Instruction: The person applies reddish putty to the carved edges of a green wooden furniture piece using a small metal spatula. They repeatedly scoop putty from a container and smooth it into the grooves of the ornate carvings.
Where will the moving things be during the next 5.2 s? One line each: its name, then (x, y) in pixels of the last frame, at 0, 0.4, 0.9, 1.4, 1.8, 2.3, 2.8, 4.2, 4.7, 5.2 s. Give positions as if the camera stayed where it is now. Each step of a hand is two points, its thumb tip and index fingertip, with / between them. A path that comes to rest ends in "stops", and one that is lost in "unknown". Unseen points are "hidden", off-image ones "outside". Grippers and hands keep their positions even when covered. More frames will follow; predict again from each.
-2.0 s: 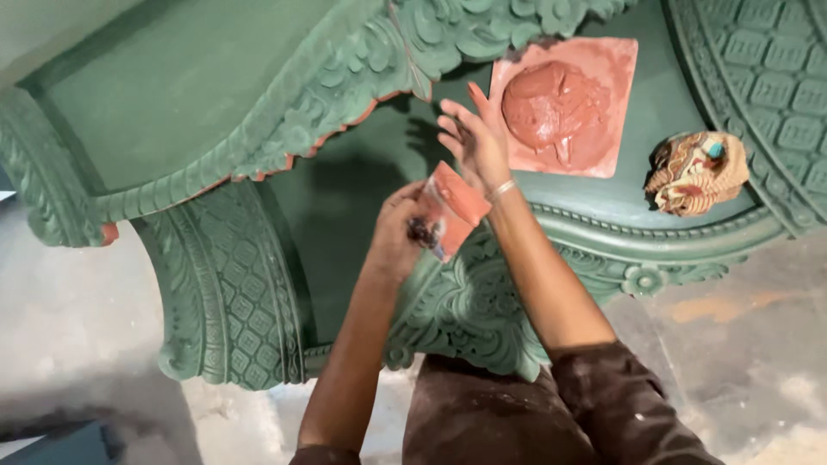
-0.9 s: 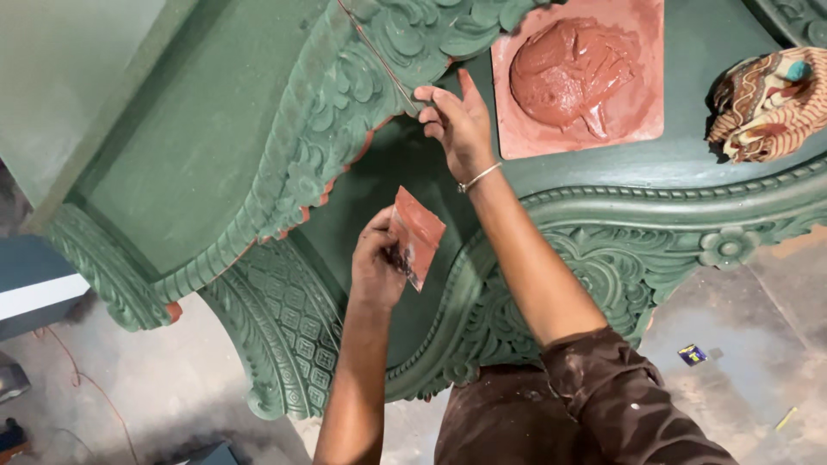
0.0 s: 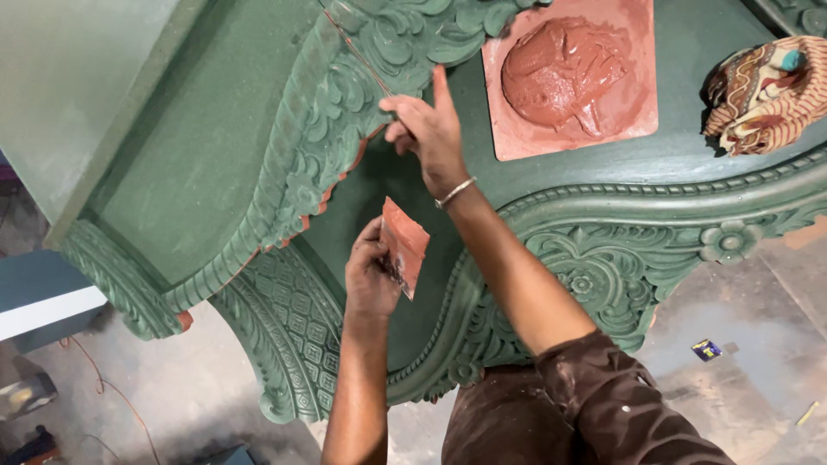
putty-covered flat metal spatula: (403, 245) (405, 246) (410, 252) (409, 258) (403, 263) (405, 264) (415, 264) (399, 274) (429, 288) (407, 271)
left hand: (380, 248)/(395, 218) (382, 246)/(396, 216) (384, 249)/(405, 220) (384, 255)/(403, 227) (378, 259)/(401, 234) (380, 265)/(398, 235) (389, 261)/(410, 233) (374, 268)/(395, 242) (406, 275)/(426, 250) (382, 271)/(401, 241)
right hand: (407, 107)/(441, 72) (411, 99)/(441, 65) (401, 91)/(443, 76) (400, 99)/(435, 69) (400, 107)/(452, 76) (393, 107)/(439, 82) (403, 114)/(430, 76) (417, 229)/(389, 172) (458, 300)/(412, 260) (459, 246)/(432, 210)

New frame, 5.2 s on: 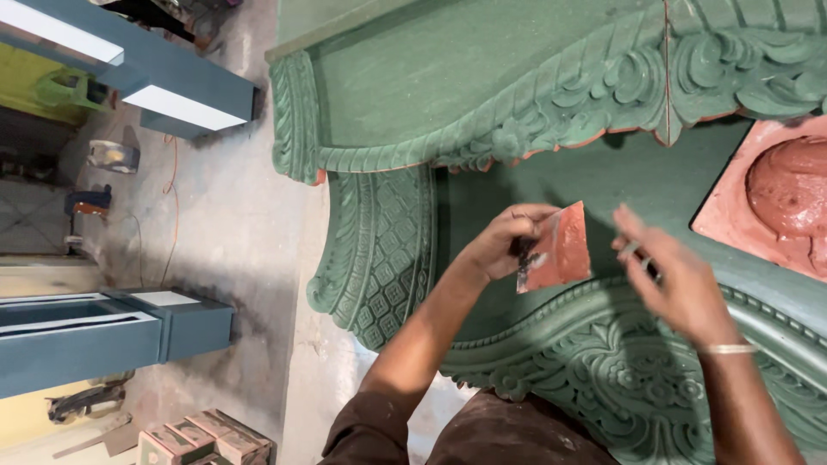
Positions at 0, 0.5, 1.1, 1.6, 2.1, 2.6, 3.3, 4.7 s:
putty-covered flat metal spatula: (554, 249) (564, 257) (562, 259) (568, 260) (566, 265) (571, 268) (570, 272) (586, 278)
left hand: (532, 234)/(566, 219) (540, 236)/(574, 220) (541, 235)/(574, 221) (548, 237)/(580, 224) (545, 244)/(578, 230) (549, 246)/(581, 233) (550, 251)/(583, 240) (569, 249)/(603, 245)
right hand: (626, 260)/(629, 210) (641, 112)/(662, 93) (657, 115)/(710, 94) (673, 95)/(723, 93) (697, 95)/(703, 80) (705, 68)/(704, 74) (660, 106)/(735, 75) (688, 308)/(669, 249)

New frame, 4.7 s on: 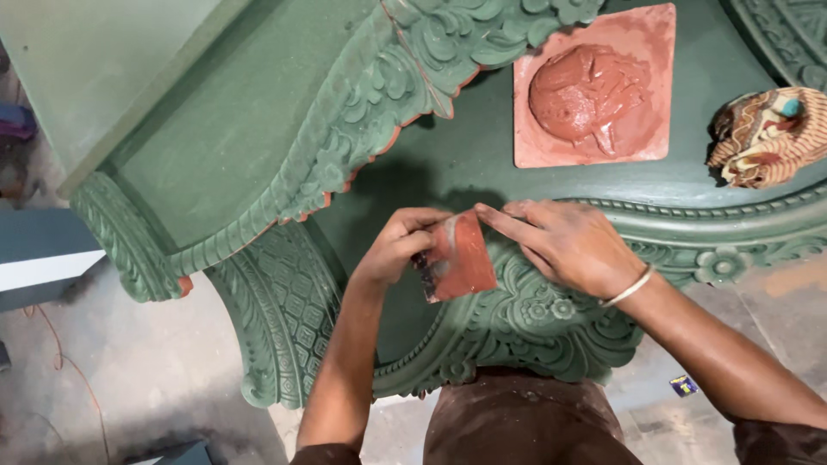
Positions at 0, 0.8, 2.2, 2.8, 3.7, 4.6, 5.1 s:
putty-covered flat metal spatula: (456, 257) (461, 215) (447, 231) (443, 241) (434, 252) (424, 257) (480, 350)
left hand: (430, 242)/(456, 224) (432, 210)/(455, 185) (423, 226)/(445, 202) (419, 238)/(443, 211) (410, 249)/(434, 220) (397, 256)/(416, 230) (459, 329)/(490, 321)
right hand: (521, 242)/(478, 208) (509, 82)/(527, 55) (493, 52)/(513, 50) (475, 63)/(480, 78) (482, 55)/(493, 48) (456, 94)/(463, 89) (598, 400)/(528, 360)

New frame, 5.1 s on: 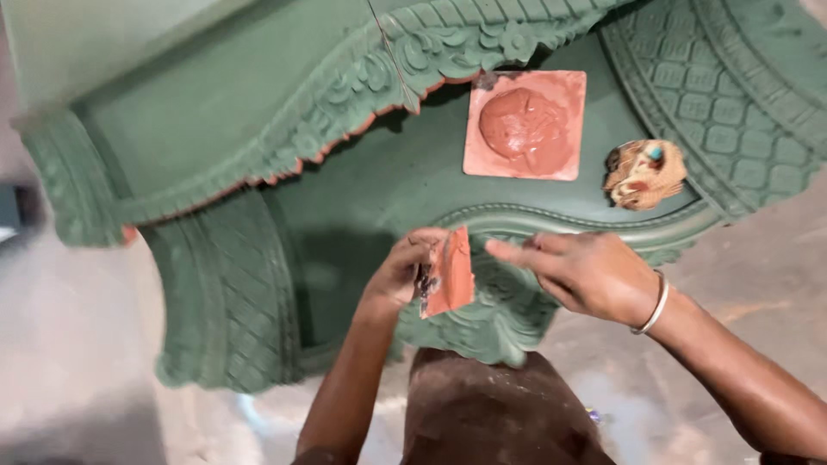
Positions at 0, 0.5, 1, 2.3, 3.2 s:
putty-covered flat metal spatula: (447, 273) (499, 294) (526, 301) (620, 317) (492, 235)
left hand: (430, 254)/(456, 248) (471, 276)/(498, 255) (496, 283)/(519, 267) (615, 323)/(580, 309) (464, 250)/(463, 219)
right hand: (541, 272)/(491, 236) (573, 302)/(524, 277) (624, 324)/(550, 291) (699, 284)/(619, 299) (372, 107)/(361, 150)

